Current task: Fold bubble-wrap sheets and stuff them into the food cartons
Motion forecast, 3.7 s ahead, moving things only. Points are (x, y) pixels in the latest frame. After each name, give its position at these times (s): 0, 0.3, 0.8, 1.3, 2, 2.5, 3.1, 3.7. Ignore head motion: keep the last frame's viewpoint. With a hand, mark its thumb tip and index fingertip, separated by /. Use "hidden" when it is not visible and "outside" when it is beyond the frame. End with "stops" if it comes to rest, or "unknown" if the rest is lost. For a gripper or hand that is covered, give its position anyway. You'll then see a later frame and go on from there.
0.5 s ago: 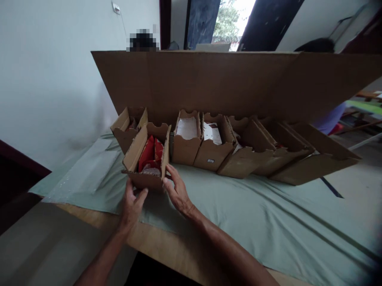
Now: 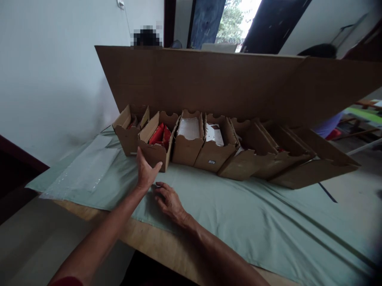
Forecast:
cardboard carton with red packets: (159, 141) (162, 137) (163, 136) (163, 133) stops
cardboard carton with pink and white packet: (130, 130) (130, 130) (130, 130) (130, 130) (133, 125) (132, 126) (130, 130) (146, 172)
left hand: (160, 162)/(140, 147) (160, 157)/(144, 142) (160, 161)/(150, 144) (151, 163)/(143, 149) (143, 147)/(132, 135) (139, 137)/(119, 123) (129, 132)/(127, 131) (165, 183)/(167, 186)
right hand: (155, 199)/(151, 193) (155, 200)/(150, 194) (155, 200)/(149, 196) (156, 200)/(150, 196) (156, 199)/(150, 197) (157, 199)/(151, 197) (157, 199)/(151, 197) (167, 201)/(164, 194)

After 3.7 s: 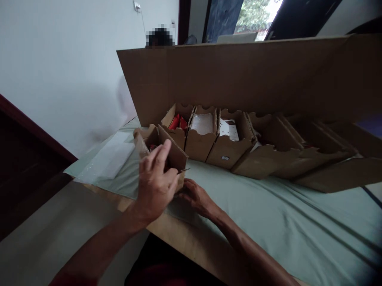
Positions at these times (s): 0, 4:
cardboard carton with pink and white packet: (162, 155) (290, 188)
left hand: (178, 173)/(180, 176) (225, 186)/(225, 176)
right hand: (179, 193)/(176, 187) (294, 198)/(292, 196)

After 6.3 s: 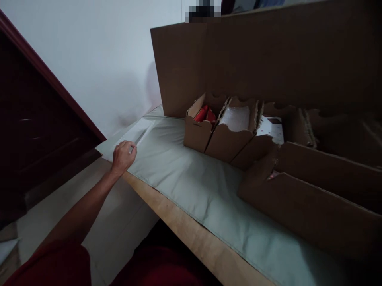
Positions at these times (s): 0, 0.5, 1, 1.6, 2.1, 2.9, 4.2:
short bubble-wrap sheet: (138, 137) (199, 180) (185, 180) (192, 182) (182, 178) (176, 174) (190, 186)
left hand: (135, 148)/(137, 149) (184, 199)/(187, 203) (155, 184)/(162, 188) (163, 189)/(171, 187) (154, 180)/(162, 179) (184, 194)/(189, 182) (166, 177)/(168, 180)

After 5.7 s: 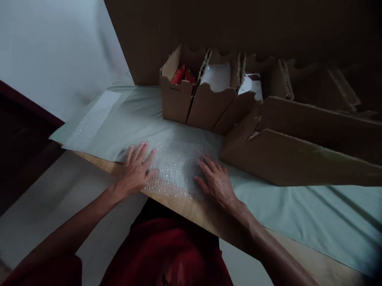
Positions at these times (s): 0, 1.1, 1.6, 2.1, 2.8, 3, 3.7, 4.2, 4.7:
short bubble-wrap sheet: (174, 168) (185, 170) stops
left hand: (151, 167)/(151, 151) (157, 191)/(167, 189) (157, 184)/(161, 180) (152, 168)/(152, 171) (153, 165)/(155, 165) (152, 164)/(154, 164) (156, 161)/(156, 164) stops
right hand: (197, 176)/(196, 163) (206, 207)/(200, 186) (207, 186)/(204, 189) (211, 175)/(209, 179) (212, 173)/(209, 176) stops

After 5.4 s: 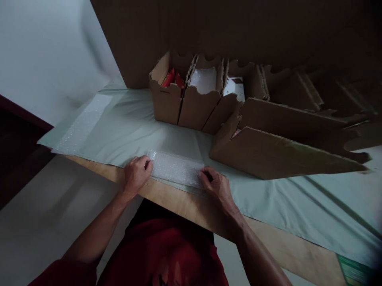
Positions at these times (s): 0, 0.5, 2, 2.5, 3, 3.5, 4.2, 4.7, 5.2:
left hand: (149, 161)/(149, 164) (148, 161)/(148, 164) (149, 158)/(147, 156) (176, 174)/(184, 166) (169, 180)/(170, 164) (154, 176)/(155, 162) (164, 174)/(163, 165) (170, 174)/(170, 160) (145, 167)/(144, 154)
right hand: (201, 173)/(198, 173) (206, 172)/(202, 171) (187, 176)/(185, 169) stops

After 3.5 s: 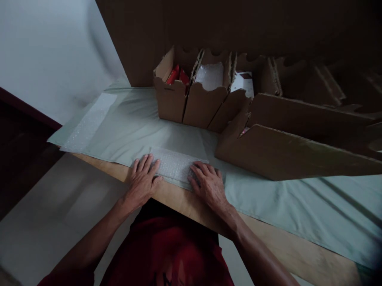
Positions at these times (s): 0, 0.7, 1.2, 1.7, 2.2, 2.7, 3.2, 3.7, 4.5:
left hand: (158, 175)/(159, 161) (168, 173)/(167, 164) (174, 173)/(175, 159) (149, 165)/(148, 153) (172, 180)/(176, 170) (171, 179)/(175, 170) (169, 176)/(174, 174) stops

